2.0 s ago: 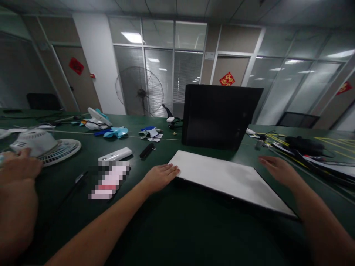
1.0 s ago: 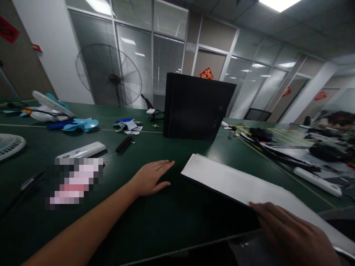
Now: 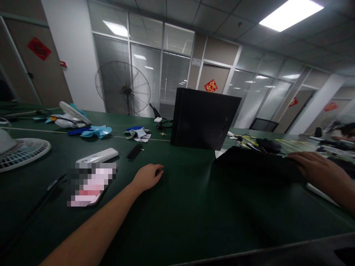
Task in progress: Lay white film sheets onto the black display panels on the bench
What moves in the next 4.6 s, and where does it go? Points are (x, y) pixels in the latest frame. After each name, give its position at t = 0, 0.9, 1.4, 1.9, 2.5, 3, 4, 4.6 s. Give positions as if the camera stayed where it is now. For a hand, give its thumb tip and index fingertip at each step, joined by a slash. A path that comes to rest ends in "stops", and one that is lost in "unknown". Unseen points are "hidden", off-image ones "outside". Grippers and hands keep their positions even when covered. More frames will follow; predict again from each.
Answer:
black display panel: (261, 166) (185, 199) (180, 192) stops
translucent film sheet: hidden hidden hidden hidden hidden (266, 182) (267, 188) (194, 184)
left hand: (162, 171)/(163, 168) (163, 179)/(164, 168) (158, 171)/(158, 164) (158, 170)/(157, 163) (159, 170)/(156, 164) (158, 171)/(156, 164) (159, 171)/(157, 165) (161, 170)/(157, 162)
right hand: (296, 165)/(288, 158) (197, 230)/(185, 212) (196, 238)/(170, 207) (207, 206)/(192, 194) (227, 167)/(231, 163) (233, 164)/(235, 163) (232, 161)/(234, 163) (198, 216)/(186, 195)

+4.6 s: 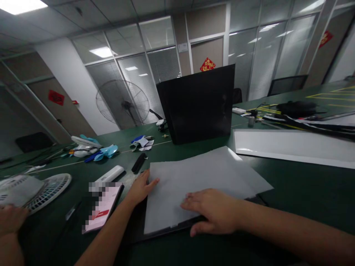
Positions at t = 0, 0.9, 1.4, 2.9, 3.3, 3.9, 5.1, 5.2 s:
translucent film sheet: (200, 185) (190, 197) (188, 195) (188, 195) hidden hidden hidden hidden
translucent film sheet: hidden hidden (234, 142) (220, 181) (191, 194) stops
right hand: (192, 236)/(181, 206) (221, 161)/(217, 156) (238, 151)/(246, 147) (213, 166)/(214, 167) (198, 200)/(197, 192) (233, 149)/(233, 143) (240, 146)/(244, 144) (235, 148)/(238, 145)

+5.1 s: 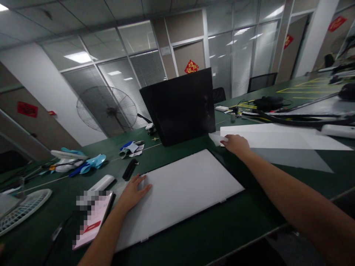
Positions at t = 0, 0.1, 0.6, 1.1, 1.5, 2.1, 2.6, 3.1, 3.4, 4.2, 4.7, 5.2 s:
opaque white sheet: (280, 137) (280, 137) (280, 137) (280, 137) (280, 137) (280, 137) (277, 137) (253, 162) (207, 170) (181, 194) (178, 195) (178, 189)
translucent film sheet: (272, 154) (271, 157) (202, 167) (185, 184) (178, 191) (179, 193) (173, 196) (173, 196) (173, 196) (173, 196) hidden hidden
left hand: (149, 185)/(145, 177) (149, 185)/(145, 177) (147, 180)/(147, 178) (149, 183)/(140, 175) (145, 182)/(142, 175) (139, 184)/(144, 177) (146, 182)/(143, 177) stops
right hand: (222, 141)/(225, 139) (218, 143)/(221, 141) (181, 204)/(178, 186) (200, 166)/(199, 161) (192, 181)/(190, 179) (205, 161)/(202, 157) (223, 146)/(229, 143) (196, 164)/(201, 167) (182, 210)/(172, 196) (185, 195)/(177, 182) (191, 185)/(190, 174) (191, 181)/(188, 168)

